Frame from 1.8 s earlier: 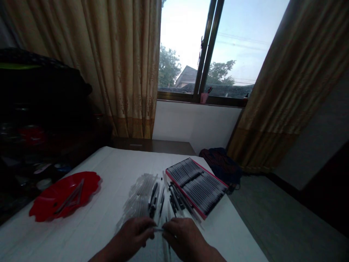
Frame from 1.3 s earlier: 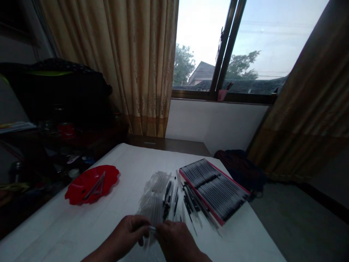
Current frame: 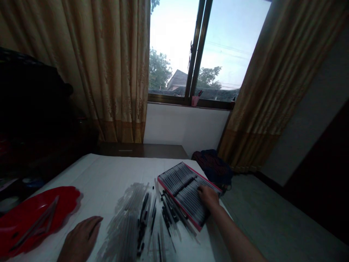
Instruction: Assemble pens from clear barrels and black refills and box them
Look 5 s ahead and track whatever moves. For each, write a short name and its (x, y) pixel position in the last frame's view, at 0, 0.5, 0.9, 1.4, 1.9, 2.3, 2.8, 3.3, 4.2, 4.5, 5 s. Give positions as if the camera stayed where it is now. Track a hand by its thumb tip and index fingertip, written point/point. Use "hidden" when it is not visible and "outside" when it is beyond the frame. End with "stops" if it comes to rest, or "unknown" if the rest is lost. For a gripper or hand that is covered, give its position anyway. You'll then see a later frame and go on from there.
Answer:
clear pen barrel: hidden hidden hidden hidden (184, 223) (190, 223) (191, 236) (196, 235) (196, 235) (188, 239) (181, 239)
black pen refill: hidden hidden hidden hidden hidden hidden hidden hidden (181, 210) (172, 210) (170, 213)
left hand: (98, 226)/(101, 220) (97, 225)/(98, 217) (98, 225)/(99, 217) (97, 224)/(98, 216) (97, 226)/(99, 215) (96, 225)/(99, 215) (96, 223)/(99, 215) (146, 216)/(151, 211) (176, 210)/(179, 209) (167, 201)/(167, 203) (165, 199)/(163, 201)
right hand: (199, 190)/(198, 191) (200, 192)/(199, 189) (183, 208)/(179, 208) (177, 224)/(175, 226) (190, 232)/(190, 226) (198, 230)/(199, 227) (207, 230)/(203, 228) (198, 233)/(195, 230) (198, 234)/(193, 228) (189, 238)/(182, 233) (181, 240)/(177, 236)

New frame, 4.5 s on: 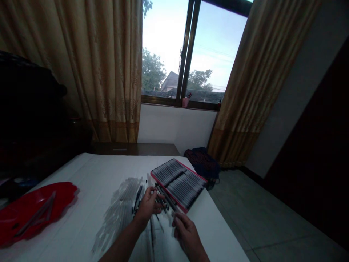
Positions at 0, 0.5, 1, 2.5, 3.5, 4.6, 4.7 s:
clear pen barrel: (176, 218) (170, 219) (171, 218) (188, 220) (188, 222) (189, 225) (189, 224)
black pen refill: (162, 196) (160, 198) (165, 208) hidden hidden hidden hidden
left hand: (157, 188)/(158, 191) (156, 187)/(155, 190) (164, 197)/(163, 200) (107, 204)/(112, 202) (116, 203)/(118, 203) (134, 218)/(137, 217) (133, 218)/(136, 218)
right hand: (175, 217)/(171, 215) (169, 219)/(166, 217) (170, 218)/(168, 222) (187, 212)/(184, 206) stops

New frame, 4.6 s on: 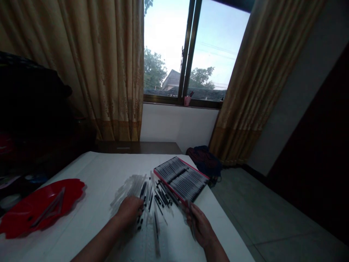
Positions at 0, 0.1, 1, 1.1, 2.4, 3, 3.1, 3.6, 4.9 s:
clear pen barrel: (192, 218) (192, 218) (188, 215) (188, 215) (183, 215) (182, 216) (182, 216) (179, 216) (177, 215)
left hand: (139, 212)/(142, 211) (138, 213)/(141, 212) (173, 202)/(172, 202) (172, 199)/(170, 200) (176, 201)/(175, 201) (177, 205)/(175, 204) (177, 206)/(175, 205) (175, 207)/(174, 207) (172, 206)/(171, 205)
right hand: (190, 205)/(186, 202) (190, 205)/(186, 202) (187, 208)/(181, 202) (186, 208)/(181, 202) (179, 213)/(178, 214) (179, 212)/(178, 213) (179, 213)/(178, 213) (178, 212)/(176, 217) (175, 212)/(176, 218)

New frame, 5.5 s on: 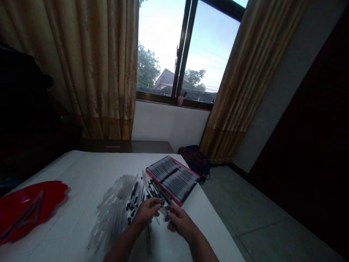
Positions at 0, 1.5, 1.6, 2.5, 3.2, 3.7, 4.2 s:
clear pen barrel: (168, 215) (181, 216) (183, 218) hidden (172, 214) (168, 217) (168, 216)
clear pen cap: hidden hidden hidden (109, 193) (158, 207) (162, 212) (162, 214)
left hand: (162, 204)/(161, 203) (137, 199)/(138, 199) (121, 196)/(123, 196) (112, 200)/(112, 201) (157, 209)/(158, 207) (160, 214)/(164, 210) (158, 215)/(163, 214)
right hand: (166, 213)/(165, 213) (184, 203)/(181, 205) (183, 203)/(180, 205) unknown

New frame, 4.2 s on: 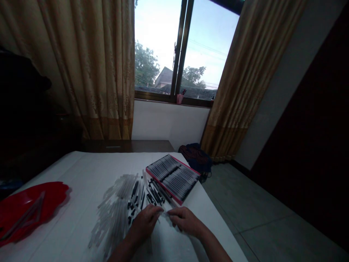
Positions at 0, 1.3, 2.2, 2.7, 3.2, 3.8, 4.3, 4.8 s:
clear pen barrel: (168, 215) (163, 224) (176, 204) (183, 167) (183, 175) (185, 179) hidden hidden
left hand: (159, 213)/(163, 212) (159, 223)/(161, 224) (155, 212)/(155, 207) (148, 206)/(150, 206) unknown
right hand: (171, 219)/(167, 224) (169, 227)/(167, 236) (176, 210)/(173, 211) (184, 169)/(182, 168) (181, 175)/(183, 173) (180, 180)/(182, 177) (178, 189)/(175, 184) (163, 210)/(158, 206)

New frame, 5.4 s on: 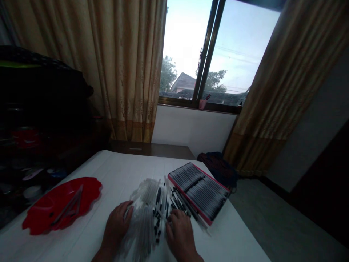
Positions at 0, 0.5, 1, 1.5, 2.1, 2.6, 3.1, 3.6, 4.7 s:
clear pen barrel: (162, 216) (165, 227) (185, 229) (189, 235) (192, 234) (188, 231) (188, 231) (186, 234) (196, 234)
black pen refill: hidden (168, 211) (168, 211) (169, 205) (172, 199) (177, 216) (180, 222) (182, 222) hidden
left hand: (132, 208)/(133, 203) (153, 224)/(155, 214) (173, 233)/(176, 232) (167, 215)/(166, 213) (167, 208)/(168, 210) (169, 213)/(172, 215) (174, 214)/(174, 220) (177, 219)/(179, 224) (163, 222)/(165, 222)
right hand: (171, 224)/(168, 222) (176, 237)/(173, 232) (194, 223)/(189, 221) (197, 220)/(191, 221) (199, 220)/(191, 217) (191, 229)/(184, 226) (187, 230)/(182, 231) (185, 236)/(182, 244) (197, 226)/(190, 223)

